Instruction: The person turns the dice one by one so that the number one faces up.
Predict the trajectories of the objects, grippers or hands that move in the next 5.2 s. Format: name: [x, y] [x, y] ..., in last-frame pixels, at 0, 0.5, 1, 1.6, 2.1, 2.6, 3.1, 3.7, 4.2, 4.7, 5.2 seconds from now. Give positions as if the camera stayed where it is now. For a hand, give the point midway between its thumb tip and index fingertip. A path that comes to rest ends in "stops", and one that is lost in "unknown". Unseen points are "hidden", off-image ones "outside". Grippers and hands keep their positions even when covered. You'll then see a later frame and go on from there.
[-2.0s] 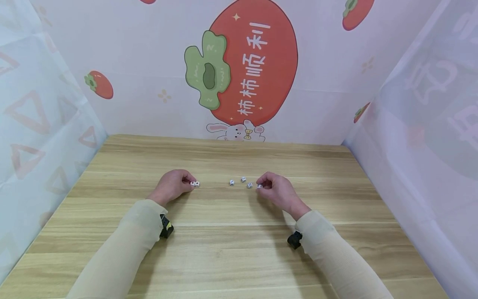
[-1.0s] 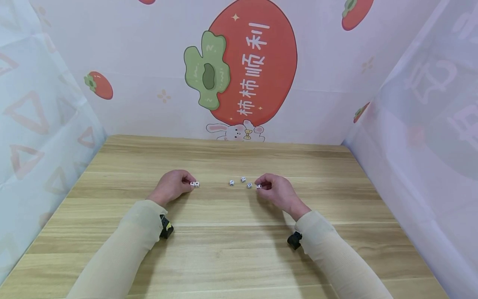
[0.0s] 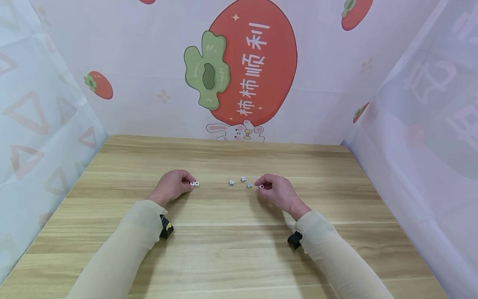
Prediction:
small white die: [261, 187] [261, 186] [262, 186] [265, 184] [277, 174] [290, 175] [292, 183] stops
right hand: [254, 189] [255, 188] [255, 189] [260, 186] [273, 177] [285, 178] [288, 186] stops

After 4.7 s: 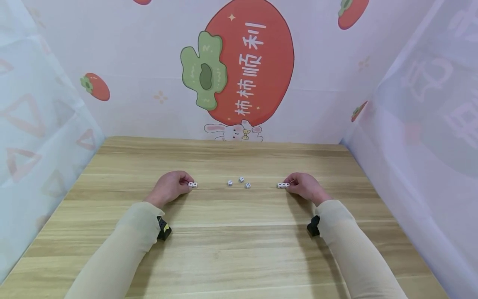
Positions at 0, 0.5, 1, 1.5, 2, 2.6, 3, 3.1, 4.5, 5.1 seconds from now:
left hand: [188, 187] [188, 188] [188, 187] [191, 178] [211, 178] [224, 183] [227, 184] [227, 184] [228, 186] [226, 189]

